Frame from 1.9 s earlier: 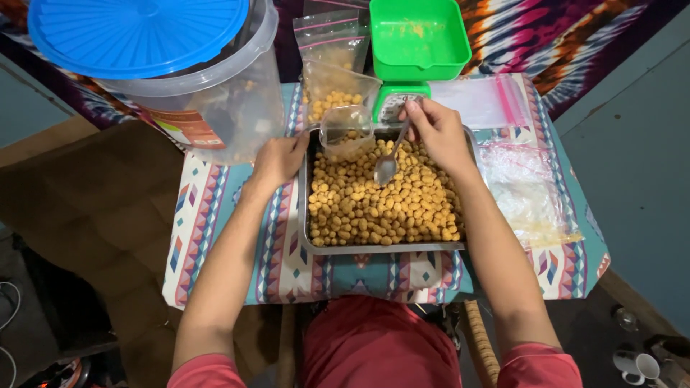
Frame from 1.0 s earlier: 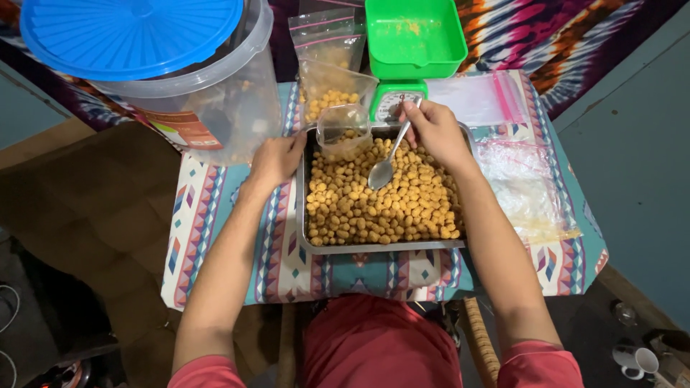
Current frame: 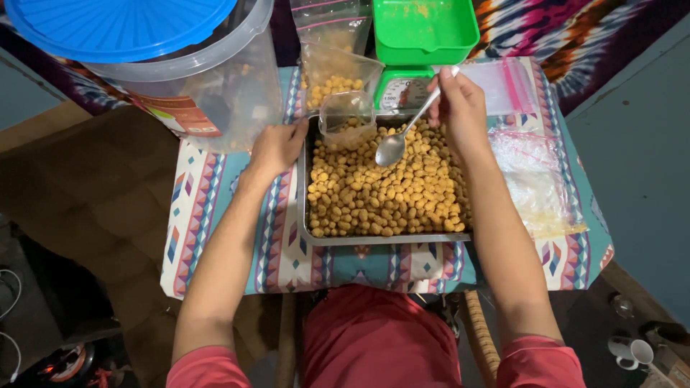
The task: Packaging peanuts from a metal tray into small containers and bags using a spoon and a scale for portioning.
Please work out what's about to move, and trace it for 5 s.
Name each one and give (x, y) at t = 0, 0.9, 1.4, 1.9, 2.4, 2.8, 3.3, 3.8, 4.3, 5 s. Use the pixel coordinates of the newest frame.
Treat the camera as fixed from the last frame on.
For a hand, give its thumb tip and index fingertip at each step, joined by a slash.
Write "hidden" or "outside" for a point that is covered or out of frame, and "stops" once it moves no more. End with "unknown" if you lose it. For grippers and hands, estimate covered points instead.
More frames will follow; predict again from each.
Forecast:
metal spoon: (410, 124) (402, 130) (399, 132) (400, 131) (399, 127) (414, 115) (402, 85) (439, 99) (404, 135) (396, 141)
left hand: (306, 119)/(286, 151) (308, 123)/(299, 150) (297, 116)/(280, 136) (233, 101)/(113, 87) (228, 91)/(119, 74) (271, 130)/(243, 95) (344, 149)/(313, 84) (310, 124)/(310, 101) (308, 118)/(305, 135) (310, 120)/(300, 133)
right hand: (442, 71)/(428, 90) (421, 83)/(407, 101) (420, 82)/(408, 100) (423, 81)/(411, 101) (426, 82)/(414, 98) (448, 69)/(435, 85) (455, 72)/(440, 73) (490, 61)/(468, 70) (416, 89)/(408, 107) (404, 100)/(400, 121)

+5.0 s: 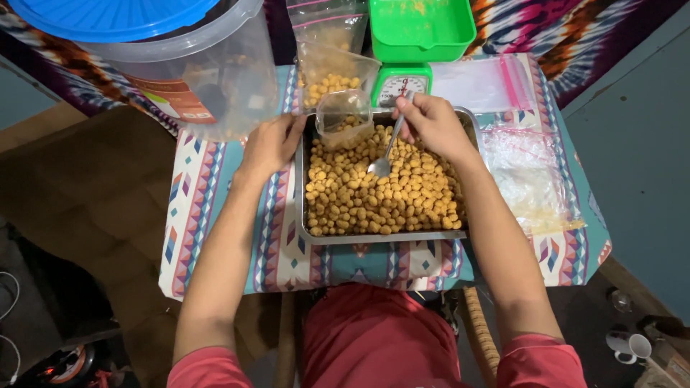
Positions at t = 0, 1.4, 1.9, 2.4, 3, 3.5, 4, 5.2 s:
metal spoon: (392, 139) (398, 79) (425, 103) (389, 132) (395, 128) (406, 112) (402, 98) (414, 114)
right hand: (400, 98)/(397, 118) (456, 69)/(438, 69) (470, 66)/(451, 79) (401, 93)/(394, 111) (416, 84)/(405, 102) (437, 70)/(424, 86) (439, 72)/(428, 85) (442, 67)/(427, 86)

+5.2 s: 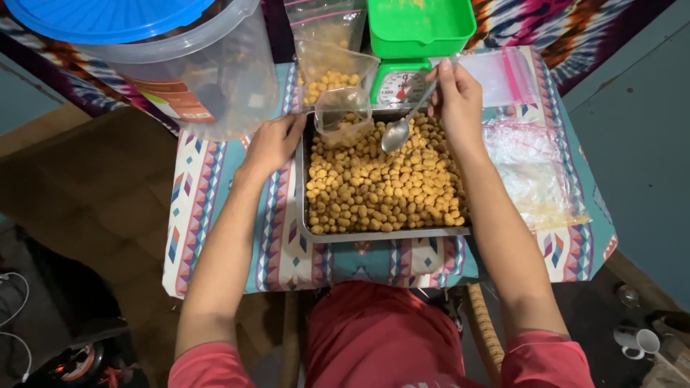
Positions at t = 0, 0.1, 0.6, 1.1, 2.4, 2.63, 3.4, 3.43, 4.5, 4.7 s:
metal spoon: (415, 109) (415, 109) (397, 119) (393, 137) (389, 82) (412, 75) (424, 102) stops
right hand: (443, 61)/(428, 81) (438, 64)/(424, 84) (414, 81)/(403, 98) (400, 92)/(399, 117) (433, 77)/(418, 72) (456, 64)/(439, 66) (454, 60)/(438, 74) stops

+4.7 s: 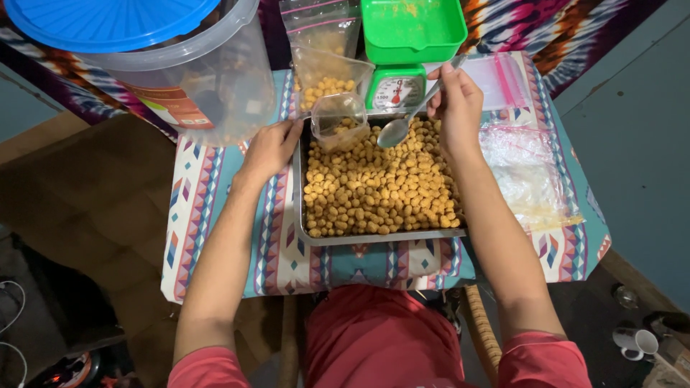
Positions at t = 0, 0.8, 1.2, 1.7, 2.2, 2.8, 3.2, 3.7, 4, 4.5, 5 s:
metal spoon: (417, 109) (416, 107) (415, 108) (414, 108) (417, 104) (404, 119) (389, 137) (392, 129) (394, 127) (409, 106) (392, 83)
left hand: (302, 121)/(295, 145) (302, 121)/(297, 144) (302, 121)/(296, 143) (302, 120)/(297, 142) (300, 122)/(297, 137) (301, 121)/(297, 141) (304, 123)/(296, 141) (304, 121)/(297, 140) (304, 122)/(297, 140) (291, 119)/(288, 112) (337, 153)/(319, 105)
right hand: (446, 65)/(431, 79) (441, 66)/(427, 81) (441, 66)/(425, 80) (438, 67)/(423, 81) (445, 71)/(426, 85) (414, 88)/(403, 104) (395, 101)/(392, 122) (405, 88)/(396, 107) (412, 83)/(399, 100) (447, 70)/(429, 81) (431, 80)/(421, 77)

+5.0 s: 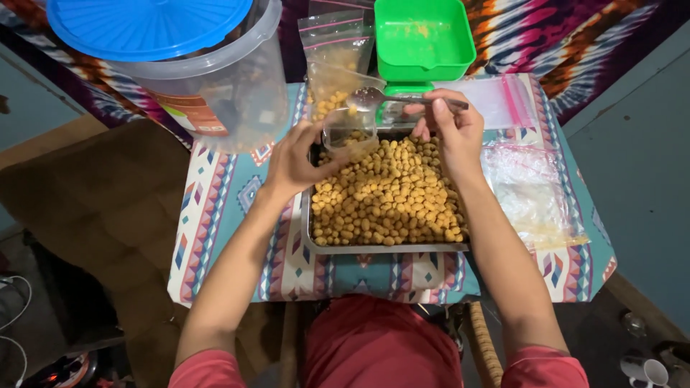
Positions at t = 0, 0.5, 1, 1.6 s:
metal spoon: (402, 100) (441, 108) (408, 137) (412, 140)
left hand: (346, 165)/(331, 118) (348, 158)/(335, 141) (347, 159)/(342, 139) (344, 157)/(342, 143)
right hand: (440, 99)/(430, 95) (483, 84)/(461, 90) (410, 109)/(405, 124) (422, 99)/(415, 120)

